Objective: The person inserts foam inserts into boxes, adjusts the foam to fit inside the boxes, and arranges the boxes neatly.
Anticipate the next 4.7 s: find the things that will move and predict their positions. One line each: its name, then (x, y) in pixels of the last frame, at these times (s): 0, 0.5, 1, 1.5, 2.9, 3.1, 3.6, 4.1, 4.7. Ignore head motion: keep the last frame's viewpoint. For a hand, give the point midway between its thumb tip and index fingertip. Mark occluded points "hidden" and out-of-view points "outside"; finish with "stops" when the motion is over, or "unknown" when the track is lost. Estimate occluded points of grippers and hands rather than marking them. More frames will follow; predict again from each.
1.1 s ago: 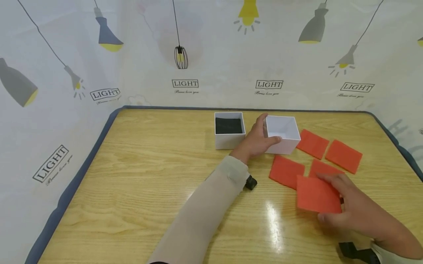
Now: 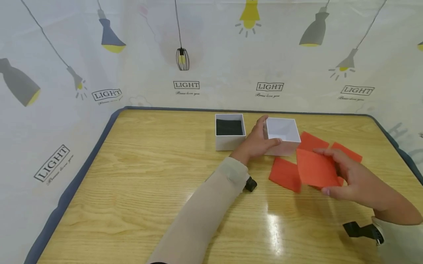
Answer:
red foam pad: (318, 169) (307, 151) (298, 137) (290, 128) (284, 129) (284, 129) (282, 130) (281, 129) (278, 130)
right hand: (312, 167) (302, 150) (294, 136) (285, 128) (284, 140) (283, 143) (282, 146) (279, 146) (273, 135)

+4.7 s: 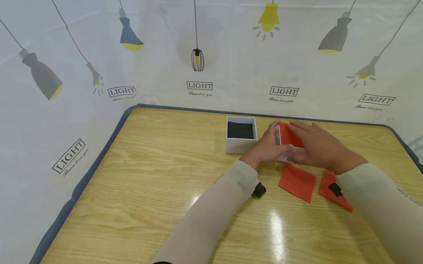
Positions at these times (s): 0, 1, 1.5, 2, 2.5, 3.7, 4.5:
right hand: (285, 140) (287, 151) (285, 152) (284, 151) (292, 147) (305, 168) (306, 176)

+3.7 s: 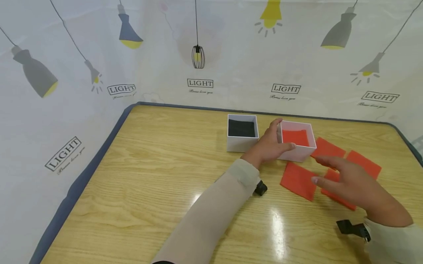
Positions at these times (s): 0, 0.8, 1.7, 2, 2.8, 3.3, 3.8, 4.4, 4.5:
right hand: (307, 167) (307, 175) (301, 185) (301, 186) (300, 185) (300, 183) (299, 182) stops

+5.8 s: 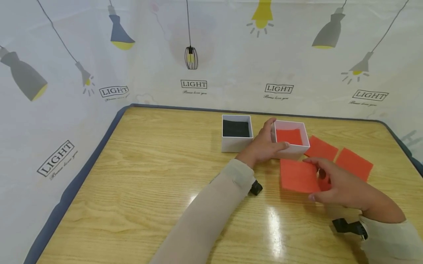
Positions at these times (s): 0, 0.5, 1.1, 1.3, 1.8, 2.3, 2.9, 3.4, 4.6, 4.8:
red foam pad: (300, 177) (306, 168) (306, 150) (304, 143) (298, 132) (292, 131) (290, 131) stops
right hand: (302, 174) (307, 168) (305, 151) (305, 144) (299, 133) (294, 130) (292, 130) (293, 131) (280, 143) (278, 143)

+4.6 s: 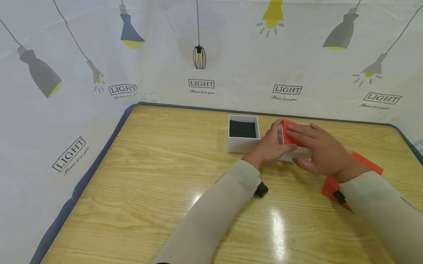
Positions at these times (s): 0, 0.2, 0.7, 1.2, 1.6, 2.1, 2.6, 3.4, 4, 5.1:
right hand: (287, 145) (285, 144) (286, 147) (288, 147) (288, 147) (291, 149) (291, 149) (320, 146) (340, 162) (344, 189)

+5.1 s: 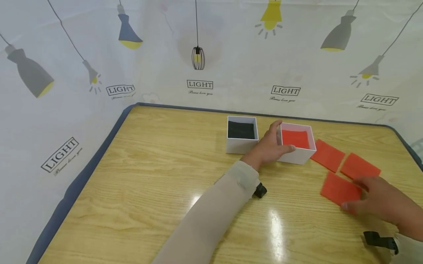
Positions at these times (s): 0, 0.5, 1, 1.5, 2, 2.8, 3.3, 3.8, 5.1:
red foam pad: (341, 191) (341, 191) (340, 192) (342, 192) (344, 191) (334, 185) (331, 180) (328, 160) (300, 135)
right hand: (341, 190) (342, 197) (343, 196) (345, 191) (346, 188) (334, 182) (331, 175) (329, 158) (305, 132)

